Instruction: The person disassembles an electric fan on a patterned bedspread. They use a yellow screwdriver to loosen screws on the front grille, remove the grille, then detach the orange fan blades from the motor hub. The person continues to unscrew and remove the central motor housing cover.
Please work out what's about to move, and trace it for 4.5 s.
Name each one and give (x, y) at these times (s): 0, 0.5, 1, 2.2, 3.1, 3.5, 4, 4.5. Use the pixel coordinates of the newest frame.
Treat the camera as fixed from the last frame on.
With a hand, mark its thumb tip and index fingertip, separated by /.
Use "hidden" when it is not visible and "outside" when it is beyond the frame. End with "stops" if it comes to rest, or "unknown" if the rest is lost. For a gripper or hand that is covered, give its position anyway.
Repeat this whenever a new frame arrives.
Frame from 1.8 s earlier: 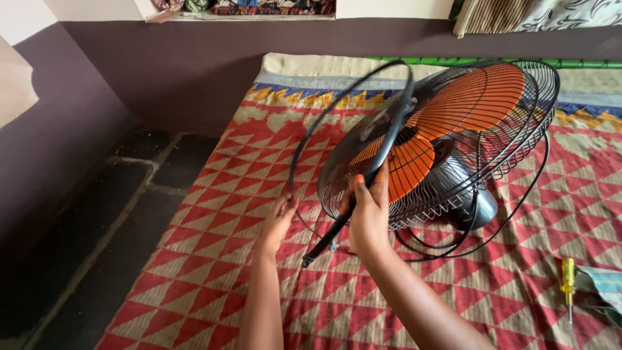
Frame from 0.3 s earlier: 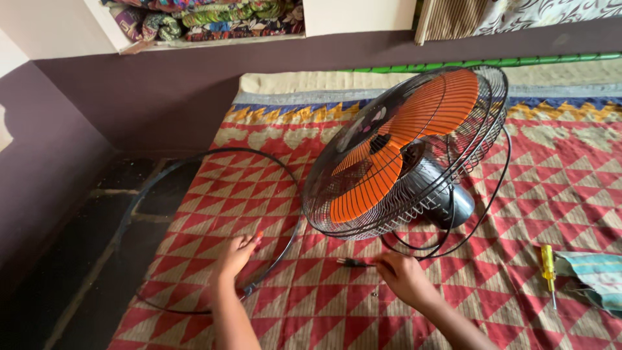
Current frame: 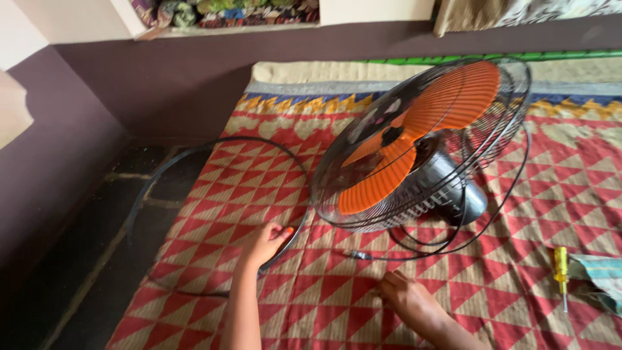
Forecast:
electric fan with orange blades: (423, 148) (423, 148) (423, 148) (425, 144) (470, 135) (465, 136) (464, 141) (461, 140)
front wire grille: (391, 128) (391, 128) (391, 128) (393, 124) (426, 120) (424, 118) (416, 120) (425, 122)
yellow screwdriver: (562, 272) (562, 272) (562, 272) (562, 272) (562, 272) (562, 272) (475, 246) (448, 276)
small metal screw: (380, 290) hidden hidden hidden hidden (251, 248) stops
left hand: (288, 231)/(278, 229) (279, 290)/(264, 268) (277, 303)/(260, 278) (373, 232)/(358, 190) (411, 234)/(401, 202) (403, 229)/(387, 200) (384, 228)/(371, 207) (389, 227)/(377, 209)
right hand: (384, 302)/(377, 291) (307, 267)/(307, 267) (264, 252)/(259, 247) (451, 211)/(475, 167) (562, 213)/(556, 199) outside (469, 252)/(470, 243) (459, 249)/(459, 243)

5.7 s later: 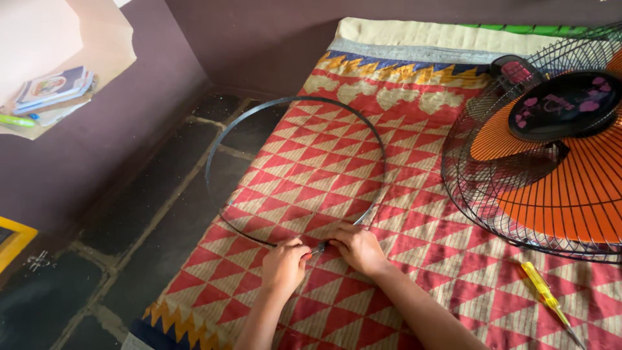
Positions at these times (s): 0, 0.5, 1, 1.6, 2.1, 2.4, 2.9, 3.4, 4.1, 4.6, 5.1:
electric fan with orange blades: (573, 141) (573, 141) (573, 141) (573, 141) (573, 141) (573, 141) (573, 141) (576, 129) (575, 126) (571, 126) (575, 129)
front wire grille: (564, 107) (564, 107) (564, 107) (564, 107) (564, 107) (564, 107) (564, 107) (562, 100) (549, 97) (554, 69) (475, 45)
left hand: (306, 256)/(307, 253) (317, 256)/(317, 253) (323, 253)/(318, 244) (322, 250)/(318, 238) (298, 232)/(295, 223) (299, 228)/(298, 223) (412, 276)/(420, 265) (594, 239)/(600, 173) (551, 250)/(609, 197) (488, 150)/(512, 116) (397, 86)/(411, 60)
right hand: (332, 242)/(324, 234) (337, 247)/(334, 239) (339, 251)/(336, 243) (355, 232)/(350, 224) (326, 212)/(324, 199) (374, 236)/(372, 218) (548, 257)/(584, 250) (539, 261)/outside (583, 247)/outside (586, 246)/outside (580, 251)/outside

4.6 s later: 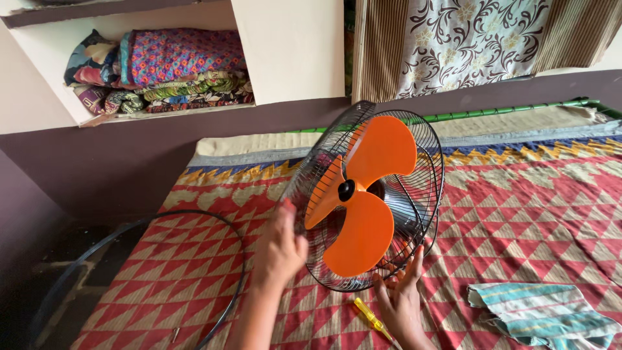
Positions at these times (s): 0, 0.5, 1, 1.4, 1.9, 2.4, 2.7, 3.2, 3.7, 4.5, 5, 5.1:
electric fan with orange blades: (363, 194) (367, 196) (365, 197) (362, 194) (366, 192) (371, 192) (370, 197) (370, 197) (408, 217) (404, 224) (415, 214) (412, 210)
front wire grille: (319, 167) (272, 159) (204, 145) (255, 140) (238, 182) (194, 243) stops
left hand: (293, 229)/(290, 205) (215, 199)/(218, 180) (119, 224)/(106, 218) (159, 247)/(144, 242) (181, 272)/(193, 257) (168, 307)/(169, 303) (172, 305)/(160, 321) (186, 269)/(161, 269) (300, 263)/(276, 238) (304, 239)/(281, 231) (330, 228)/(330, 230) (337, 243)/(341, 242)
right hand: (378, 278)/(428, 252) (378, 283)/(429, 255) (377, 283)/(427, 258) (377, 277)/(425, 243) (369, 275)/(412, 256) (375, 279)/(383, 274) (368, 283)/(409, 267) (412, 272)/(438, 241) (516, 241)/(512, 223) (509, 268)/(503, 263) (506, 289)/(502, 275) (496, 285)/(493, 285)

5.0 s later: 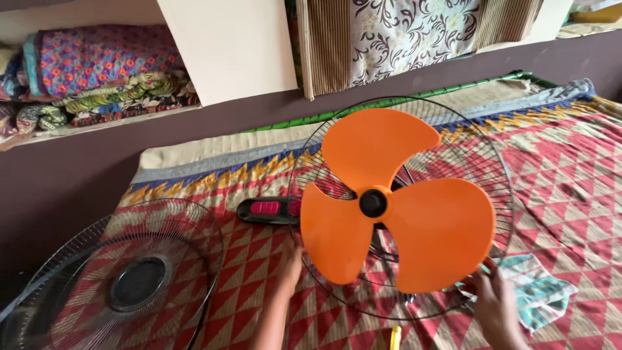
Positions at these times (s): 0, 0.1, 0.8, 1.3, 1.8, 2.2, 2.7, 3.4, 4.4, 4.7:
electric fan with orange blades: (381, 205) (378, 201) (357, 207) (361, 213) (372, 217) (375, 211) (378, 218) stops
black blade lock knob: (373, 203) (373, 203) (373, 203) (373, 203) (373, 203) (373, 203) (373, 203) (373, 203) (387, 216) (383, 215)
left hand: (296, 233)/(296, 233) (305, 248)/(309, 246) (301, 270)/(292, 259) (305, 288)/(297, 275) (323, 308)/(313, 301) (331, 301)/(323, 299) (344, 309)/(339, 300) (358, 255)/(354, 246) (395, 225)/(390, 203) (426, 238)/(426, 232)
right hand: (476, 271)/(470, 257) (466, 268)/(463, 268) (404, 348)/(411, 303) (469, 302)/(460, 295) (482, 286)/(489, 282) (516, 271)/(512, 253) (402, 219)/(390, 203) (458, 231)/(451, 221) (417, 196)/(413, 193) (457, 166)/(451, 157)

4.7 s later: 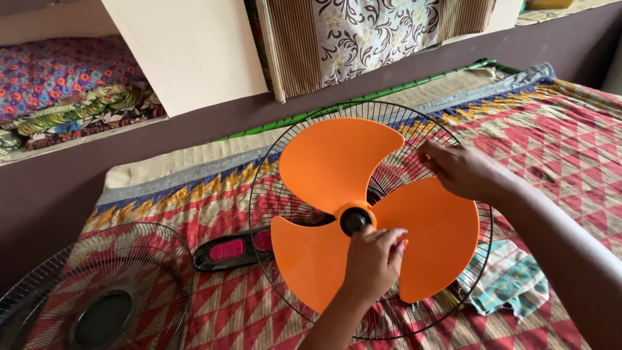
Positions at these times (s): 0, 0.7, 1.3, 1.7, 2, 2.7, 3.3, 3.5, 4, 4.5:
left hand: (404, 242)/(404, 235) (369, 285)/(378, 279) (356, 245)/(361, 247) (359, 232)/(361, 211) (356, 230)/(357, 216) (353, 226)/(351, 219) (363, 240)/(332, 224) (369, 242)/(350, 227) (375, 244)/(343, 225) (374, 246)/(346, 234)
right hand: (430, 164)/(423, 155) (463, 302)/(451, 300) (546, 236)/(540, 222) (521, 224)/(526, 198) (383, 223)/(379, 199) (378, 217)/(371, 200) (367, 227)/(378, 205) (342, 229)/(371, 214) (347, 222)/(365, 218) (362, 228)/(355, 220)

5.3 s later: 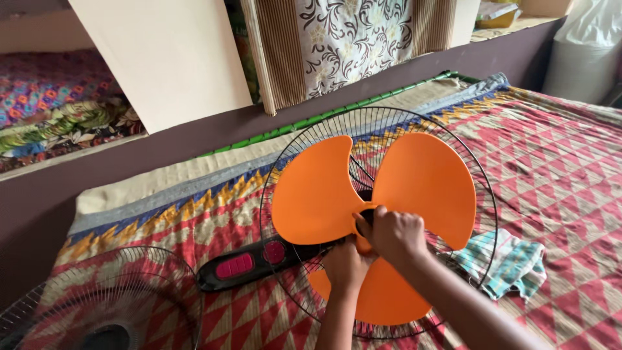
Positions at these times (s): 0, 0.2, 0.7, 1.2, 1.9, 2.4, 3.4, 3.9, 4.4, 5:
black blade lock knob: (366, 222) (366, 223) (365, 222) (366, 225) (367, 224) (366, 225) outside outside (310, 345) outside
left hand: (384, 244)/(355, 230) (388, 245)/(358, 234) (391, 247)/(358, 239) (388, 245)/(354, 232) (384, 247)/(354, 235) (384, 246)/(354, 233) (384, 246)/(353, 239) (379, 293)/(354, 269) (309, 348)/(309, 331) outside
right hand: (361, 224)/(384, 225) (375, 236)/(365, 218) (382, 225)/(369, 220) (370, 218)/(371, 226) (372, 226)/(377, 224) (380, 250)/(368, 217) (395, 335)/(384, 314) outside/(395, 346) (321, 341)/(309, 318) outside

